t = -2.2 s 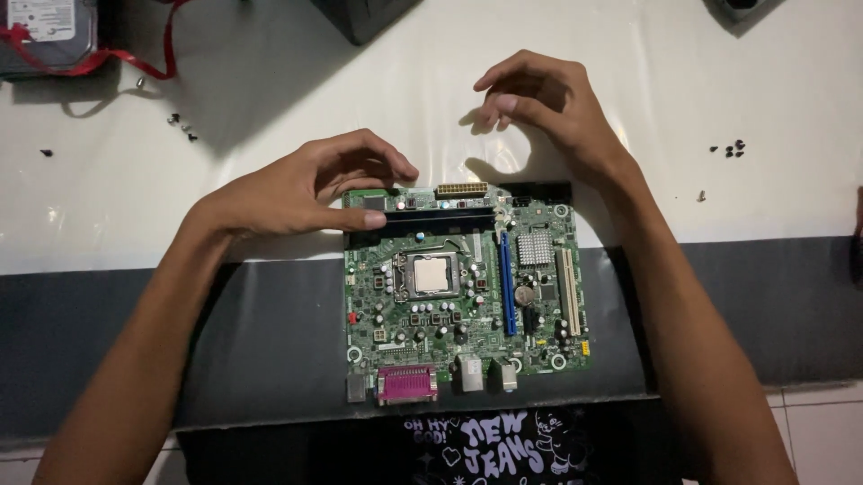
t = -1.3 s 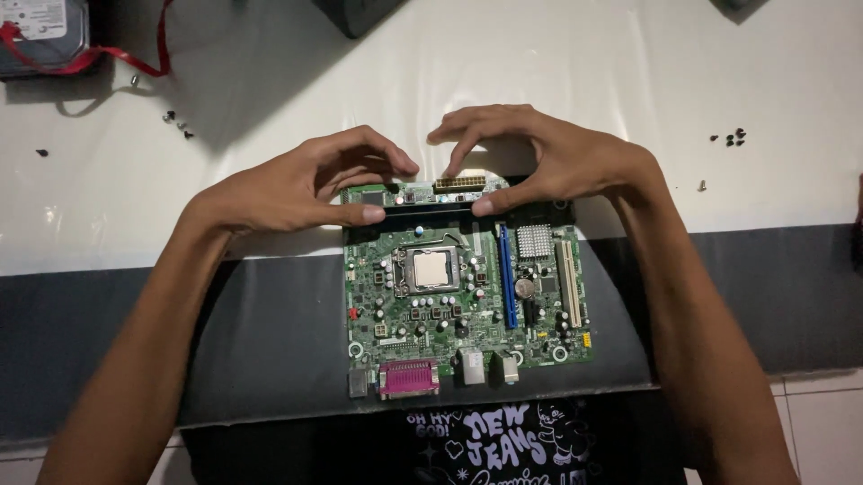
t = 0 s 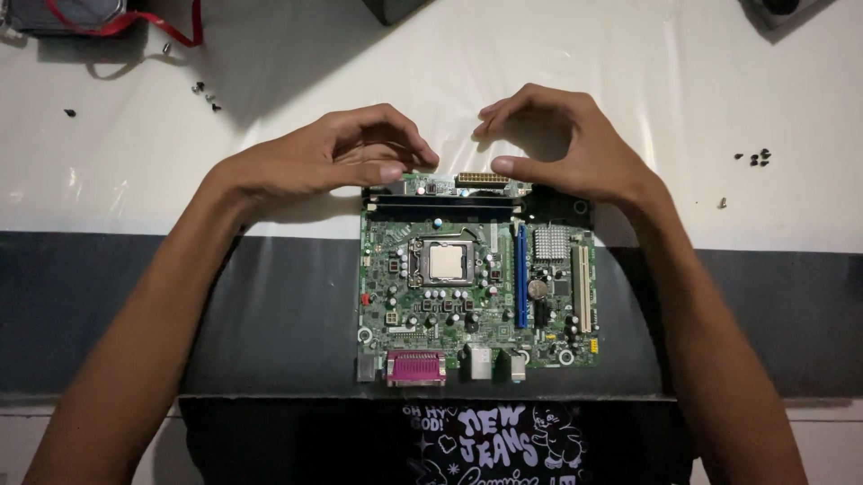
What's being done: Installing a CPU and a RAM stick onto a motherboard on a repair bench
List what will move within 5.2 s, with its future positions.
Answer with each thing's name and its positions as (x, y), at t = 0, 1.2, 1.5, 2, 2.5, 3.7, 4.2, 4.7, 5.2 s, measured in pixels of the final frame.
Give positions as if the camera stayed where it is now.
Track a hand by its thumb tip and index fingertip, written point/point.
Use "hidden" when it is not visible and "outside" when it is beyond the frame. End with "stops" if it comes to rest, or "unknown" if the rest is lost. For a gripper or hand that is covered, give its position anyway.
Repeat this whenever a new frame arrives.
left hand: (402, 182)/(427, 156) (400, 203)/(421, 174) (401, 203)/(406, 173) (388, 157)/(415, 146) (392, 191)/(414, 154) (362, 83)/(333, 82) (306, 71)/(318, 53) (360, 77)/(349, 74) (186, 12)/(283, 36)
right hand: (492, 167)/(489, 133) (443, 235)/(412, 203) (437, 233)/(422, 209) (478, 162)/(477, 134) (531, 153)/(548, 149) (550, 71)/(606, 96) (552, 64)/(595, 96) (551, 63)/(586, 97) (552, 63)/(583, 93)

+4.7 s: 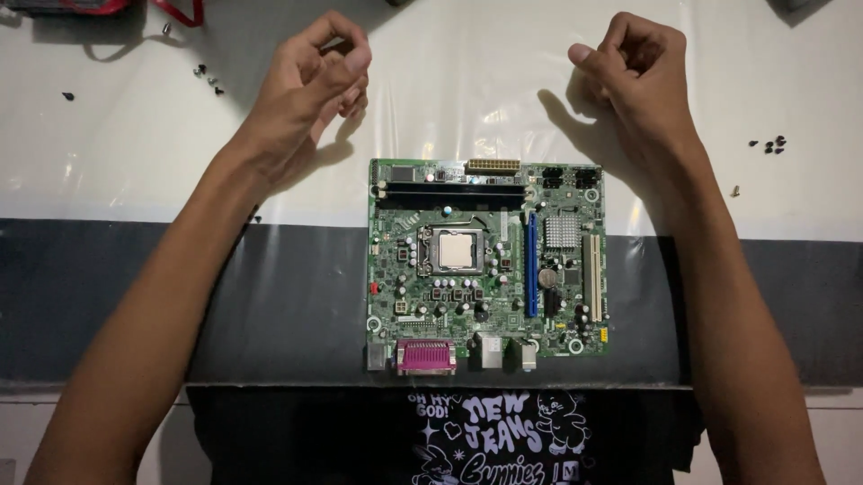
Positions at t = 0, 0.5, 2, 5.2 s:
left hand: (374, 61)/(361, 58) outside/(296, 17) (302, 26)/(291, 20) (318, 13)/(302, 15)

